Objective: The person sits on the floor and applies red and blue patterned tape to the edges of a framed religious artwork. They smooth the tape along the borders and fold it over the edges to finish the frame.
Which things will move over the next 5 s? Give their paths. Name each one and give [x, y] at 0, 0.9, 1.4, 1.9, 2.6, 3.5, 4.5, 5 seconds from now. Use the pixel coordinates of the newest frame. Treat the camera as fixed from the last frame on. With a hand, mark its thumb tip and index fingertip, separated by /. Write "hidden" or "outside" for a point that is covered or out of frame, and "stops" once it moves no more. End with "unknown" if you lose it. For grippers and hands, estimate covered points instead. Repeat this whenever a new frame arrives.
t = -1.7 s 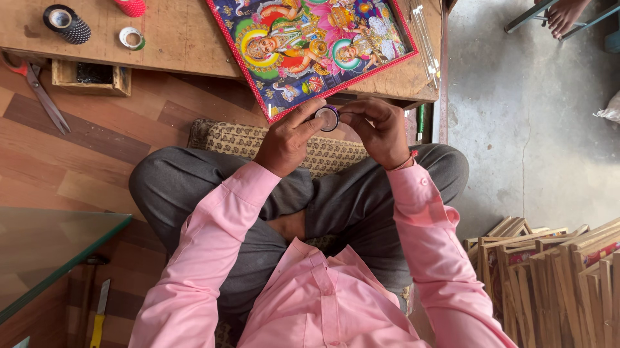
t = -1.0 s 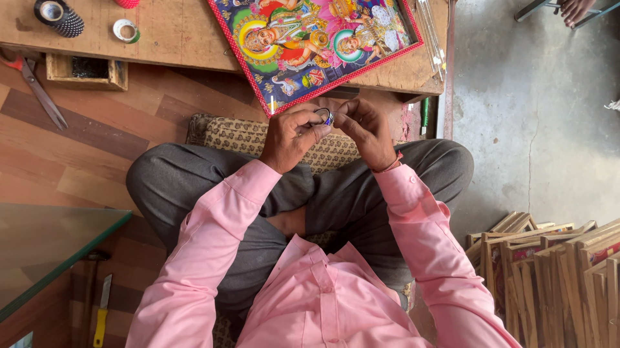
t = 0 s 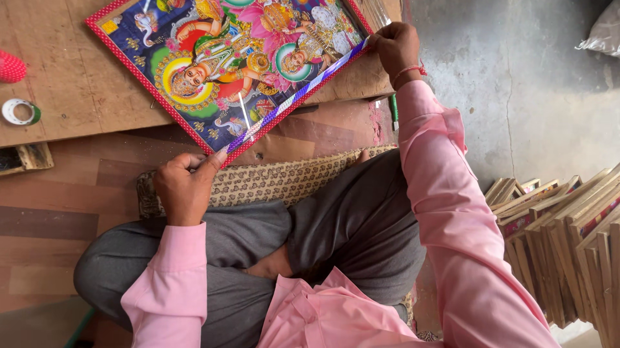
red-bordered framed deity picture: [231, 60] [231, 60] [231, 60] [231, 60] [231, 60] [231, 60] [204, 68] [206, 50]
left hand: [222, 153]/[206, 165] [220, 152]/[206, 170] [215, 150]/[196, 149] [217, 153]/[202, 156] [215, 155]/[202, 156] [227, 162]/[212, 159] [228, 151]/[211, 151] [230, 149]/[213, 148]
right hand: [372, 38]/[375, 41] [371, 39]/[378, 33] [377, 32]/[379, 32] [372, 33]/[377, 36] [372, 35]/[374, 35] [297, 73]/[337, 47] [382, 50]/[386, 47] [365, 15]/[370, 15]

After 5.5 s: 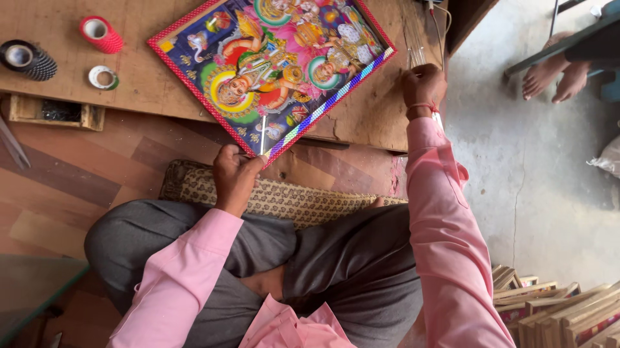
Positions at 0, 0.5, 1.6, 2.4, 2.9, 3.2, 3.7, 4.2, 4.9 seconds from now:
red-bordered framed deity picture: [273, 66] [271, 67] [285, 98] [285, 98] [285, 98] [285, 98] [281, 90] [301, 79] [290, 65]
blue and silver patterned tape roll: hidden hidden [256, 162] [257, 165] [257, 165] [247, 165] [261, 167] [273, 191] [261, 181]
left hand: [264, 155]/[250, 150] [264, 156]/[251, 150] [255, 153]/[251, 144] [256, 153]/[251, 144] [256, 153]/[252, 144] [247, 145]/[251, 148] [270, 149]/[266, 156] [282, 157]/[288, 172] [261, 157]/[267, 150]
right hand: [411, 72]/[414, 71] [412, 68]/[417, 71] [273, 155]/[269, 145] [274, 156]/[269, 146] [273, 156]/[269, 146] [285, 152]/[282, 142] [383, 115]/[402, 109] [309, 160]/[322, 140] [382, 108]/[389, 91]

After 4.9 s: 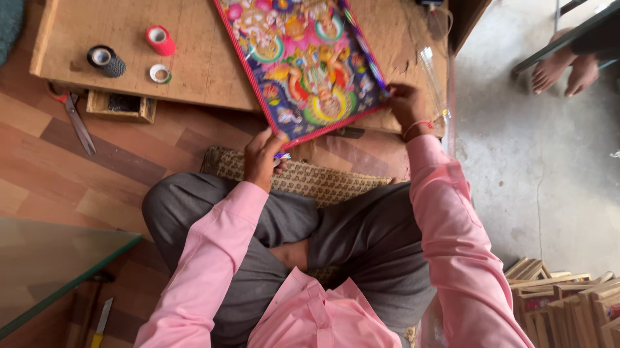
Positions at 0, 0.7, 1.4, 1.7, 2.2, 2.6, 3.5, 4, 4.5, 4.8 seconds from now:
red-bordered framed deity picture: [300, 60] [313, 79] stops
blue and silver patterned tape roll: [281, 156] [305, 149] [295, 140] [277, 139] stops
left hand: [280, 132]/[285, 130] [318, 156]/[294, 112] [311, 137]/[302, 143] [295, 132]/[281, 141] [292, 131]/[284, 131] stops
right hand: [384, 96]/[389, 81] [324, 142]/[315, 140] [344, 119]/[343, 118] [393, 83]/[394, 85] [386, 84]/[388, 86] [386, 85]/[388, 86] [386, 85]/[389, 85] [392, 82]/[394, 81] stops

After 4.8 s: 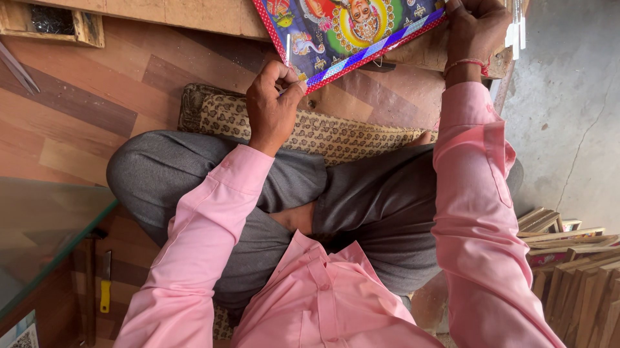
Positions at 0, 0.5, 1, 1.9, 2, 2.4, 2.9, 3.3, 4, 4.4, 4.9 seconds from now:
red-bordered framed deity picture: [344, 24] [344, 24] [344, 24] [344, 24] [344, 24] [344, 24] [344, 24] [334, 21] outside [329, 4] outside
blue and silver patterned tape roll: [285, 86] [284, 83] [286, 90] [293, 98] [295, 100] [295, 103] [281, 92] [288, 103] [259, 94] [237, 100] [249, 93]
left hand: [304, 83]/[293, 83] [298, 83]/[287, 80] [303, 85]/[290, 85] [297, 85]/[293, 82] [295, 85]/[292, 81] [296, 85]/[293, 80] [281, 70]/[285, 67] [303, 78]/[293, 87] [246, 55]/[253, 57] [219, 56]/[227, 67] [243, 61]/[240, 52]
right hand: outside/[458, 8] [412, 16]/[460, 4] [382, 56]/[408, 50] [331, 93]/[328, 76] [316, 93]/[313, 78] [312, 94]/[310, 78] [318, 97]/[312, 80] [469, 26]/[482, 17] [337, 93]/[342, 80] [472, 40]/[467, 30] outside

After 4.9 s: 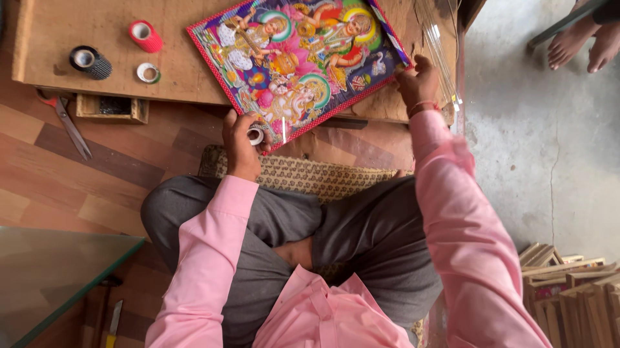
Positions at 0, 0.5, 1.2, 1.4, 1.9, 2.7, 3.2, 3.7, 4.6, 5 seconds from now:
blue and silver patterned tape roll: [255, 135] [299, 139] [304, 138] [297, 137] [248, 144] [250, 142] [249, 142] [248, 143] [250, 139] hidden
left hand: [250, 113]/[249, 109] [317, 146]/[286, 97] [316, 142]/[302, 137] [306, 136]/[300, 142] [266, 136]/[255, 145] [266, 134]/[257, 139] [266, 135]/[257, 139] [267, 137]/[258, 140] [264, 137]/[254, 138] [266, 138]/[249, 127]
right hand: [396, 67]/[408, 59] [323, 131]/[313, 127] [321, 132]/[318, 132] [340, 119]/[337, 119] [409, 58]/[410, 62] [406, 58]/[407, 60] [406, 59]/[408, 60] [404, 61]/[410, 58] [410, 57]/[412, 59] [406, 59]/[412, 63]

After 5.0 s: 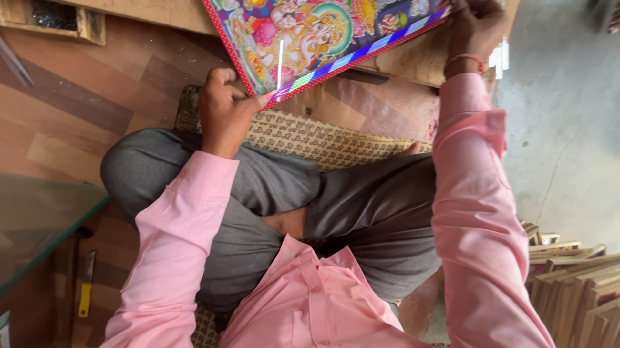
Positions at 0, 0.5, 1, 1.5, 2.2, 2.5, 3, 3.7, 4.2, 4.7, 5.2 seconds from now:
red-bordered framed deity picture: [315, 34] [315, 34] [315, 34] [315, 34] [315, 34] [315, 34] [315, 34] [316, 10] outside outside [313, 1]
blue and silver patterned tape roll: hidden hidden hidden hidden [268, 101] [267, 103] [260, 104] [277, 106] [263, 115] [265, 120] [300, 100]
left hand: [264, 97]/[242, 80] [261, 96]/[245, 81] [271, 90]/[253, 77] [271, 96]/[255, 83] [263, 86]/[265, 84] [266, 86]/[269, 84] [260, 79]/[264, 82] [287, 89]/[279, 101] [263, 87]/[262, 78] [269, 89]/[276, 91] [300, 107]/[279, 53]
right hand: outside/[463, 5] [293, 75]/[359, 53] [397, 51]/[408, 50] [447, 63]/[452, 65] [285, 94]/[281, 82] [284, 95]/[281, 83] [288, 99]/[283, 87] [404, 57]/[427, 45] [329, 105]/[344, 82] [420, 35]/[424, 21] [355, 87]/[349, 76]

